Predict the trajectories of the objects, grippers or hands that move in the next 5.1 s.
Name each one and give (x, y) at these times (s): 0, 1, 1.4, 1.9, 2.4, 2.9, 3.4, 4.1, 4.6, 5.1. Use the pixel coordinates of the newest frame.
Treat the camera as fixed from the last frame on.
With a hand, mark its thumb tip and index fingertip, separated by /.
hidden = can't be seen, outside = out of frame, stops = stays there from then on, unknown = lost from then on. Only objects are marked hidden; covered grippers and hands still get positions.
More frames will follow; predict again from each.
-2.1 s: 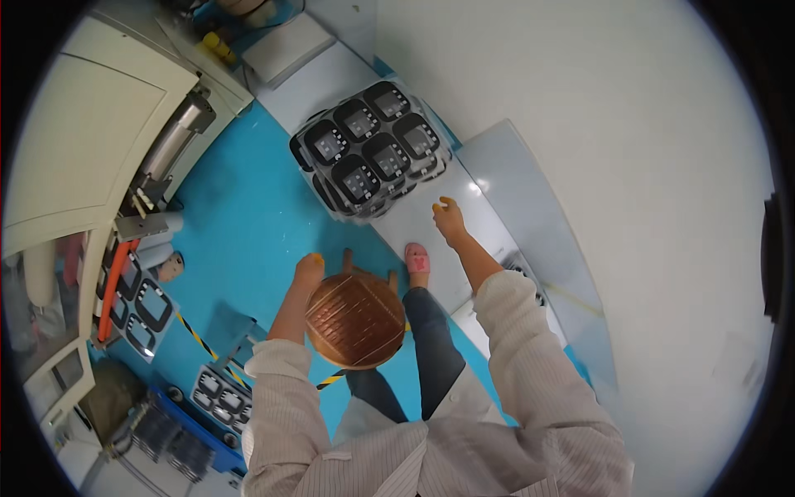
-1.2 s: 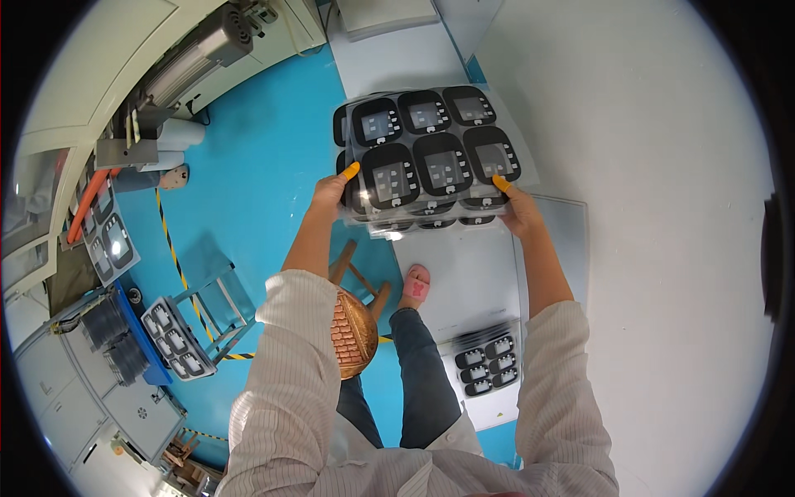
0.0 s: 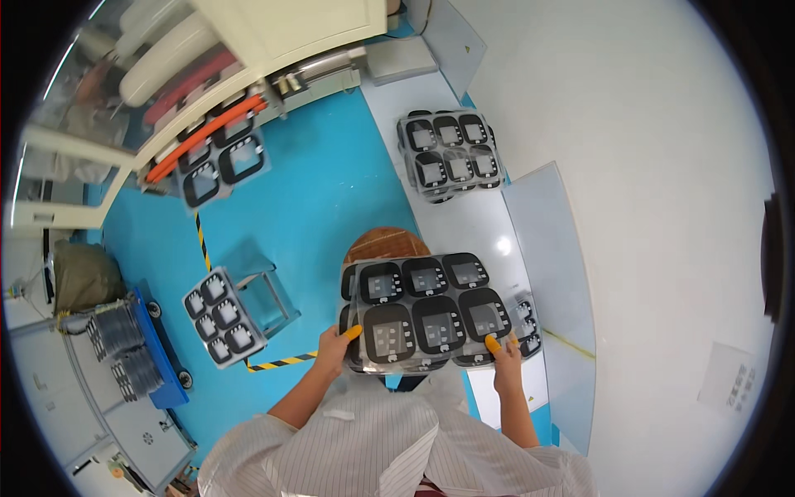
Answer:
stack of black-printed plastic sheets: (429, 311) (383, 261) (362, 250) (359, 209) (382, 164) (421, 134) (344, 98) (273, 86) (230, 145) (246, 159)
left hand: (354, 333)/(355, 326) (326, 325)/(327, 322) (312, 316)/(312, 314) (300, 260)/(301, 260) (316, 200)/(317, 203) (352, 152)/(352, 157) (296, 142)/(295, 144) (248, 143)/(245, 145) (227, 199)/(224, 202) (244, 207)/(245, 211)
right hand: (491, 344)/(498, 325) (456, 262)/(458, 243) (436, 240)/(438, 223) (434, 212)/(432, 199) (460, 182)/(462, 168) (496, 150)/(502, 146) (413, 75)/(411, 74) (328, 46)/(325, 45) (260, 94)/(258, 98) (272, 116)/(279, 117)

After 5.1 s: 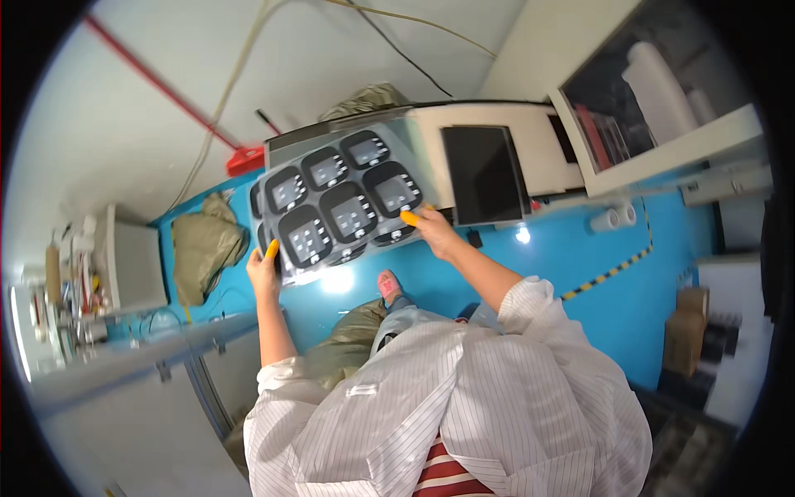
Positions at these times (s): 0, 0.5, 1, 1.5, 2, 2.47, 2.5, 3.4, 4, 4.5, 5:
stack of black-printed plastic sheets: (338, 199) (325, 208) (335, 212) stops
flat black tray: (482, 174) (471, 149) (507, 139) (522, 140) (525, 150) stops
sheet with six black frames: hidden hidden (339, 193) (331, 206) (342, 203) (373, 236) (377, 213) (455, 126) (450, 139) stops
clear protective film: hidden hidden hidden hidden (360, 205) (262, 380) (289, 396) (350, 433) (318, 432) stops
sheet with six black frames: hidden hidden hidden hidden hidden hidden hidden (340, 205) (330, 207) (337, 190) (469, 94)
clear protective film: hidden hidden hidden hidden hidden hidden hidden hidden hidden (367, 170) (206, 487)
left hand: (278, 244)/(275, 244) (275, 255)/(267, 267) (409, 206)/(396, 189) (412, 201)/(402, 197) (417, 196)/(410, 193) (250, 426)/(248, 426) (253, 451)/(250, 452) (307, 406)/(306, 406) (419, 231)/(402, 227) (377, 236)/(371, 228) outside
right hand: (407, 216)/(409, 223) (501, 223)/(496, 220) (542, 188)/(538, 185) (554, 180)/(548, 177) (429, 202)/(416, 204) (493, 145)/(475, 143) (502, 131)/(485, 130) (492, 180)/(482, 179) (434, 213)/(423, 222) (420, 210)/(413, 210) (542, 131)/(533, 126)

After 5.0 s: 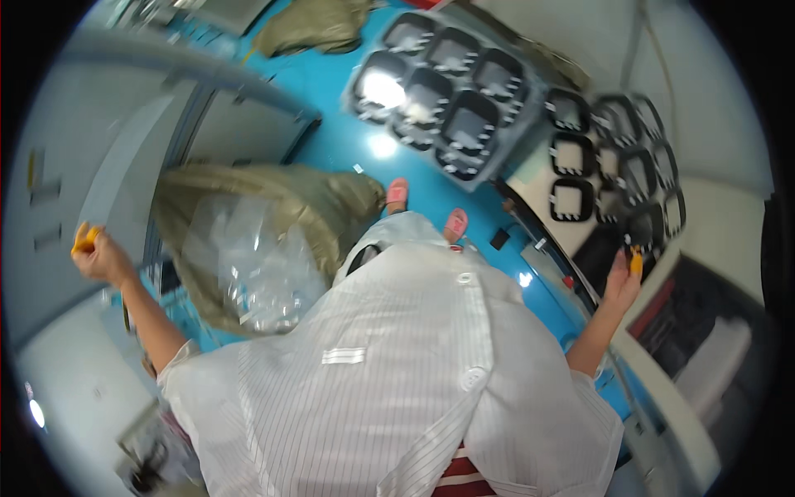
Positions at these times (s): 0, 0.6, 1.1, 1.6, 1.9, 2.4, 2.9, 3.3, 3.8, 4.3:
sheet with six black frames: (636, 171) (609, 173) (605, 162) (605, 162) (605, 162) (605, 162) (605, 162) hidden hidden hidden
clear protective film: (128, 162) (247, 238) (223, 187) (223, 187) (223, 187) (223, 187) (223, 187) (223, 187) (223, 187) hidden
sheet with six black frames: (439, 92) (439, 92) (439, 92) (446, 64) (442, 69) (445, 70) (462, 64) (579, 113) (618, 189) (614, 176)
clear protective film: hidden hidden hidden hidden hidden hidden (461, 78) (203, 83) (200, 224) (257, 232)
left hand: (97, 223)/(94, 224) (280, 259)/(269, 256) (457, 149)/(465, 126) (457, 157)/(471, 132) (442, 167)/(459, 145) (460, 174)/(463, 149) (455, 109)/(453, 106) (122, 118)/(123, 118) (203, 244)/(192, 238) (290, 200)/(284, 201)
right hand: (637, 261)/(637, 250) (598, 261)/(594, 261) (504, 173)/(502, 162) (495, 156)/(501, 148) (490, 164)/(487, 156) (488, 163)/(494, 157) (492, 145)/(487, 140) (633, 225)/(627, 207) (604, 265)/(602, 254) (514, 214)/(506, 205)

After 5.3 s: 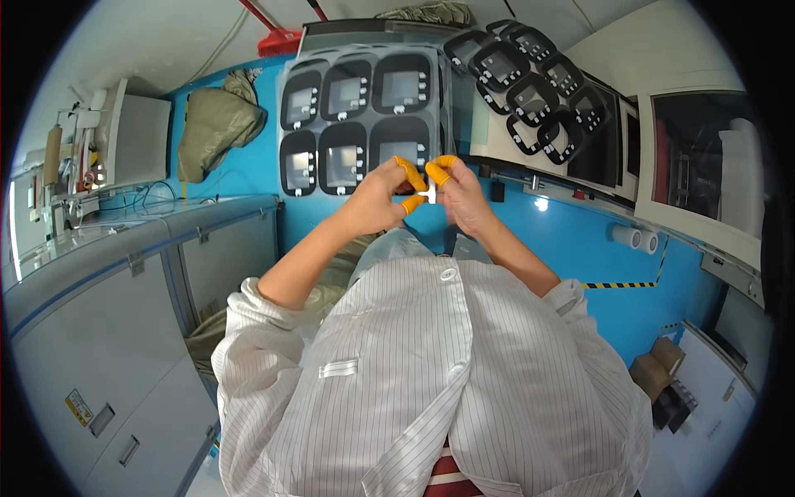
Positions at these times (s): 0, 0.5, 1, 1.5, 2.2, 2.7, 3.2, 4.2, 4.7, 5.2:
sheet with six black frames: (354, 127) (331, 146) (393, 160) (413, 167) (568, 86) (541, 86) (541, 86) (541, 86) (541, 86) hidden
clear protective film: hidden (337, 146) (398, 148) (417, 179) (253, 402) (304, 347) (297, 342) stops
sheet with six black frames: hidden hidden hidden hidden (370, 112) (370, 112) (368, 107) (379, 153) (405, 189) (567, 89)
clear protective film: hidden hidden hidden hidden hidden hidden hidden (381, 148) (414, 191) (243, 389)
left hand: (417, 196)/(417, 186) (359, 33)/(355, 17) (417, 135)/(419, 117) (398, 193)/(380, 205) (290, 432)/(287, 441) (305, 351)/(298, 354) (296, 205)/(291, 195) (424, 68)/(425, 56) (426, 178)/(412, 187) (260, 447)/(257, 451)
right hand: (432, 170)/(428, 162) (447, 192)/(432, 184) (507, 139)/(478, 124) (527, 83)/(508, 85) (639, 149)/(631, 142) (486, 141)/(476, 131) (440, 148)/(451, 148) (496, 141)/(474, 136) (520, 102)/(501, 99) (633, 143)/(626, 134)

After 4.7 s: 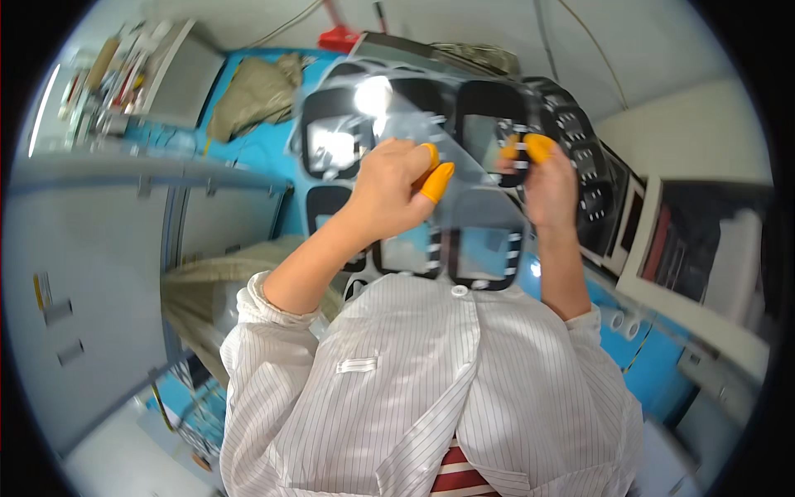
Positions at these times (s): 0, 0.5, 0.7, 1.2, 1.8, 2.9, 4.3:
sheet with six black frames: (416, 184) (594, 168) (595, 177) (566, 171) (566, 171) (566, 171) hidden
clear protective film: (422, 180) (196, 325) (253, 327) (263, 308) hidden hidden hidden
sheet with six black frames: hidden (404, 125) (404, 125) (404, 125) (393, 121) (407, 144) (598, 177)
clear protective film: hidden hidden hidden hidden hidden (408, 143) (251, 314)
left hand: (436, 175)/(422, 176) (188, 386)/(183, 389) (225, 373)/(218, 384) (268, 299)/(266, 299) (400, 213)/(414, 200) (485, 84)/(503, 69) (248, 333)/(251, 346)
right hand: (537, 147)/(522, 140) (639, 236)/(636, 226) (632, 246)/(630, 242) (457, 210)/(451, 207) (437, 200)/(433, 192) (486, 165)/(481, 144) (636, 228)/(634, 219)

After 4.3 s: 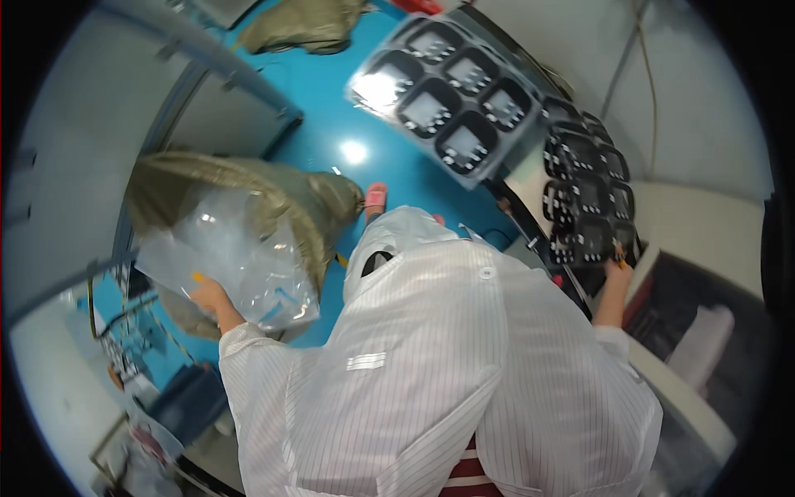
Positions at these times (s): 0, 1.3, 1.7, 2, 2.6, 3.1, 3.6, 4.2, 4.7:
stack of black-printed plastic sheets: (447, 94) (435, 95) (428, 92) (445, 88) stops
sheet with six black frames: (594, 199) (588, 178) (588, 178) (588, 178) (588, 178) (588, 178) hidden hidden hidden
clear protective film: (205, 255) hidden hidden hidden hidden hidden (220, 266) hidden hidden
sheet with six black frames: (445, 94) (429, 105) (417, 102) (414, 97) (416, 94) (454, 116) (602, 202) (581, 173) (581, 173)
clear protective film: hidden hidden hidden hidden outside (561, 102) (157, 269) (202, 261) (177, 233)
left hand: (197, 276)/(198, 292) (370, 83)/(354, 59) (347, 93)/(331, 74) (339, 88)/(328, 69) (546, 5)/outside (475, 130)/(471, 119) (152, 332)/(141, 338) (222, 252)/(209, 256) (303, 89)/(301, 84)
right hand: (621, 255)/(621, 247) (504, 131)/(519, 135) (486, 123)/(505, 136) (484, 123)/(502, 135) (562, 118)/(580, 112) (611, 125)/(598, 118) (623, 270)/(624, 266) (531, 156)/(530, 147) (492, 126)/(497, 132)

